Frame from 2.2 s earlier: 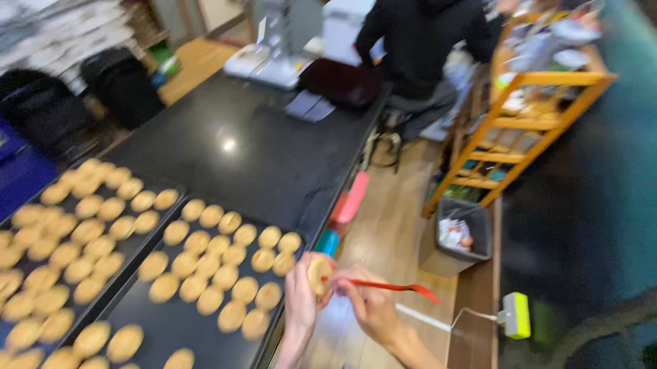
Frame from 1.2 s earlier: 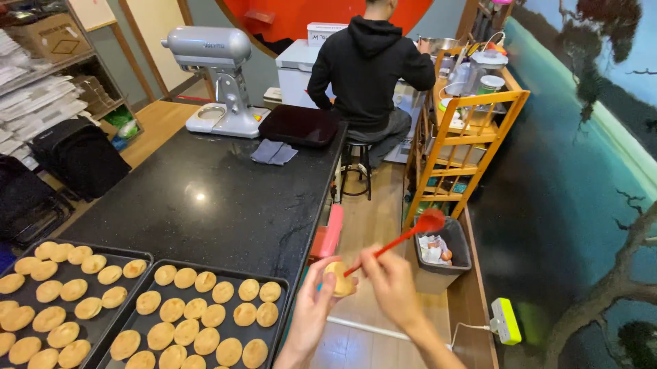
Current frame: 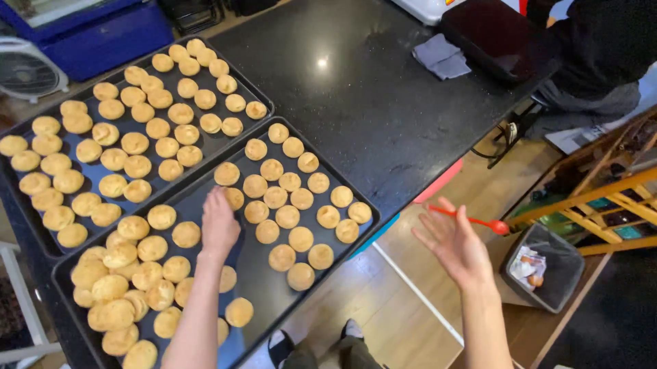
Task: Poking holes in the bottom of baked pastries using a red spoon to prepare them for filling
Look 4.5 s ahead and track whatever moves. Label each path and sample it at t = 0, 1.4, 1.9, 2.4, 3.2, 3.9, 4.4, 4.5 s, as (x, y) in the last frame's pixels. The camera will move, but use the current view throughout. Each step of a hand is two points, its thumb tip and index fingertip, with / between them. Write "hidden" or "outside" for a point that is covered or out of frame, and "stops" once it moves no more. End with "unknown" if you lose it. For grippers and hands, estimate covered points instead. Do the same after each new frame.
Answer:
red long-handled spoon: (468, 218) (327, 246) (524, 232) (381, 240) (468, 245) (548, 250) (403, 282) (402, 291)
round golden pastry: (233, 198) (263, 280) (235, 310) stops
round golden pastry: (227, 174) (227, 174) (227, 174) (263, 209) (279, 272) hidden hidden hidden
round golden pastry: (257, 211) (257, 211) (257, 211) (257, 211) (257, 211) (257, 211) (292, 227) (321, 238)
left hand: (233, 220)/(224, 191) (260, 280)/(268, 258) (231, 203)/(220, 192) (243, 185)/(275, 197) (282, 275)/(281, 252) (237, 217)/(223, 208) (281, 206)/(306, 214) (307, 211)/(336, 231)
right hand: (466, 208)/(445, 199) (301, 254)/(287, 267) (522, 231)/(509, 223) (351, 231)/(331, 227) (310, 276)/(295, 278) (533, 231)/(527, 228) (371, 260)/(347, 252) (366, 265)/(343, 257)

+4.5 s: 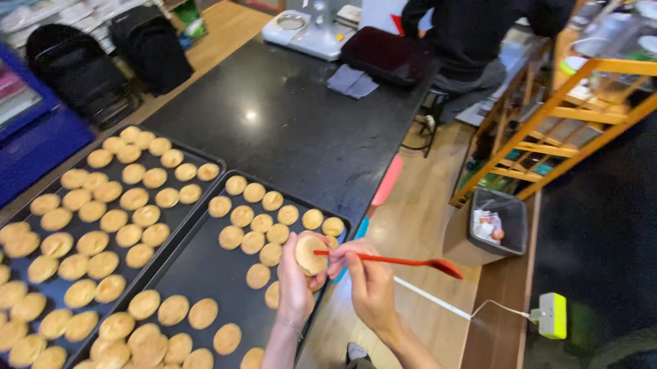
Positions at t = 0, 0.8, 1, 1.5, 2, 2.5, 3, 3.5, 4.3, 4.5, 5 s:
red long-handled spoon: (390, 260) (459, 216) (392, 208) (412, 207) (426, 253) (370, 253) (398, 234) (356, 233) (345, 286) (336, 287) (360, 269)
round golden pastry: (311, 254) (395, 252) (346, 260) outside hidden hidden hidden hidden hidden hidden hidden
round golden pastry: (258, 276) (258, 276) (258, 276) (258, 276) (256, 273) (300, 270) (339, 258) (244, 298) (234, 316) stops
round golden pastry: (275, 293) (275, 293) (275, 293) (275, 293) (275, 293) (275, 293) (275, 293) (275, 293) (275, 298) (282, 300) (306, 304)
left hand: (290, 235)/(321, 242) (390, 249)/(396, 232) (345, 266)/(340, 245) outside (265, 279)/(248, 269) (278, 255)/(309, 256) (326, 250)/(337, 244) (262, 298)/(245, 286) (262, 280)/(289, 280) (265, 281)/(293, 284) (295, 286)/(311, 278)
right hand: (356, 252)/(336, 255) (429, 231)/(408, 245) (371, 230)/(360, 251) (382, 224)/(371, 236) (412, 241)/(400, 244) (341, 257)/(325, 263) (367, 240)/(349, 251) (342, 243)/(331, 260) (306, 288)/(294, 295) (298, 295)/(289, 299) (329, 281)/(313, 289)

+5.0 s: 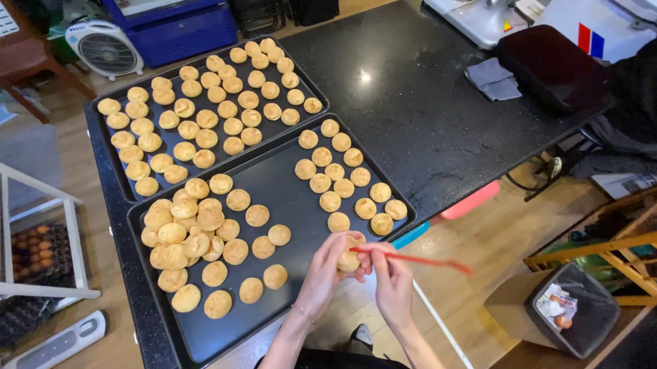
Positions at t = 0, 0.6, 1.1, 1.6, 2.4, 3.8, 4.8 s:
red long-handled spoon: (411, 258) (505, 236) (446, 264) (441, 243) (576, 283) (400, 255) (417, 248)
round golden pastry: (348, 256) (304, 225) (283, 209) stops
round golden pastry: (335, 255) (335, 255) (342, 246) (376, 244) hidden (299, 257) (299, 257)
round golden pastry: (356, 239) (356, 239) (356, 239) (356, 239) (356, 239) (346, 260) (297, 232)
round golden pastry: (339, 222) (339, 222) (339, 222) (339, 222) (339, 222) (339, 222) (363, 230)
left hand: (345, 237)/(361, 239) (302, 216)/(294, 194) (335, 233)/(352, 239) (370, 221)/(387, 240) (338, 261)/(330, 236) (356, 267)/(354, 249) (359, 213)/(375, 231)
right hand: (376, 251)/(358, 250) (484, 228)/(473, 232) (421, 250)/(402, 248) (403, 240)/(384, 243) (575, 263)/(562, 254) (388, 250)/(368, 261) (386, 231)/(374, 235)

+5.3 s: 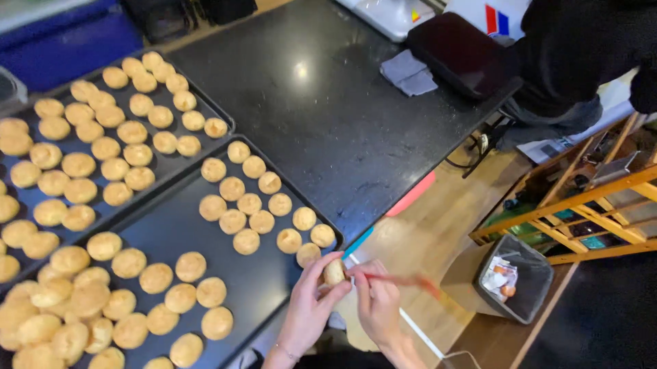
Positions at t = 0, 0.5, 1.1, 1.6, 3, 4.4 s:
red long-handled spoon: (395, 280) (405, 216) (299, 298) (310, 286) (359, 269) (371, 260)
round golden pastry: (334, 272) (235, 308) stops
round golden pastry: (246, 242) (246, 242) (245, 270) (238, 281) hidden hidden
round golden pastry: (232, 222) (232, 222) (232, 222) (232, 222) (290, 253) hidden
left hand: (346, 282)/(345, 258) (276, 252)/(244, 260) (223, 258)/(256, 260) (242, 282)/(238, 266) (276, 236)/(302, 244) (222, 221)/(206, 195)
right hand: (362, 272)/(351, 275) (382, 218)/(365, 230) (261, 289)/(251, 286) (264, 276)/(255, 281) (319, 261)/(303, 262) (342, 251)/(325, 252)

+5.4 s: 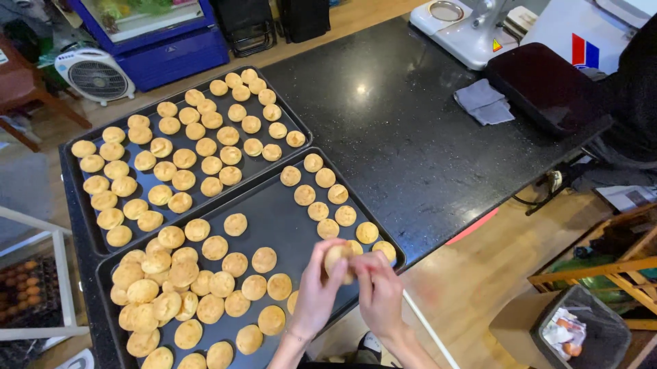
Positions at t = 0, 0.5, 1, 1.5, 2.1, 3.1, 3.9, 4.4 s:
red long-handled spoon: (457, 271) (461, 265) (465, 270) (438, 271) (448, 250) (465, 271) (433, 287) (449, 332)
round golden pastry: (291, 176) (291, 176) (298, 193) (366, 263) (393, 278) (264, 199) stops
round golden pastry: (305, 195) (305, 195) (305, 195) (305, 195) (305, 195) (322, 206) (374, 285) (389, 270)
left hand: (339, 260)/(346, 247) (276, 217)/(270, 200) (296, 187)/(302, 182) (357, 236)/(381, 261) (396, 277)/(399, 268) (316, 195)/(331, 200) (368, 262)/(386, 282) (386, 270)/(392, 257)
right hand: (364, 260)/(353, 265) (433, 257)/(415, 257) (423, 254)/(404, 256) (396, 262)/(381, 267) (414, 261)/(400, 275) (431, 252)/(409, 248) (401, 285)/(387, 286) (408, 288)/(396, 281)

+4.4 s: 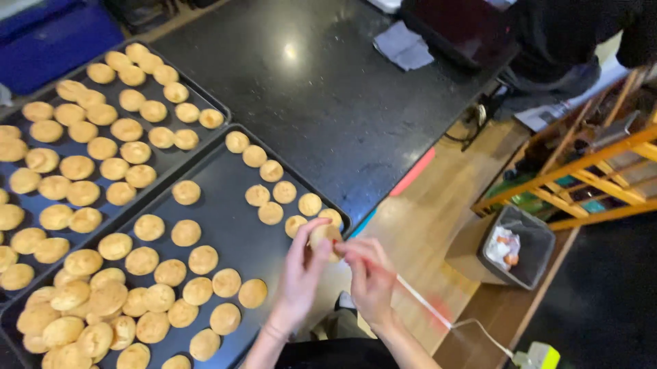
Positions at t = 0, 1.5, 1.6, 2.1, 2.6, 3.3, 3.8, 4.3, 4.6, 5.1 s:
red long-handled spoon: (395, 284) (364, 240) (364, 238) (362, 234) (392, 219) (397, 241) (374, 245) (401, 224) (541, 237) (399, 236)
round golden pastry: (326, 241) (157, 200) stops
round golden pastry: (270, 213) (285, 243) (283, 248) (292, 257) (264, 242) (225, 226) stops
round golden pastry: (296, 227) (296, 227) (296, 227) (296, 227) (296, 227) (296, 236) (322, 240) (316, 249) (244, 253) (247, 256)
left hand: (326, 240)/(331, 225) (268, 223)/(296, 230) (266, 226)/(299, 237) (279, 237)/(306, 244) (276, 248)/(273, 231) (289, 217)/(309, 224) (306, 216)/(336, 237) (311, 250)/(312, 237) (297, 244)/(281, 233) (307, 230)/(313, 229)
right hand: (351, 253)/(339, 249) (331, 239)/(312, 245) (325, 242)/(306, 250) (327, 245)/(307, 250) (374, 231)/(360, 236) (365, 236)/(346, 236) (339, 243)/(325, 247) (384, 227)/(366, 237) (503, 239)/(487, 247) (375, 233)/(358, 236)

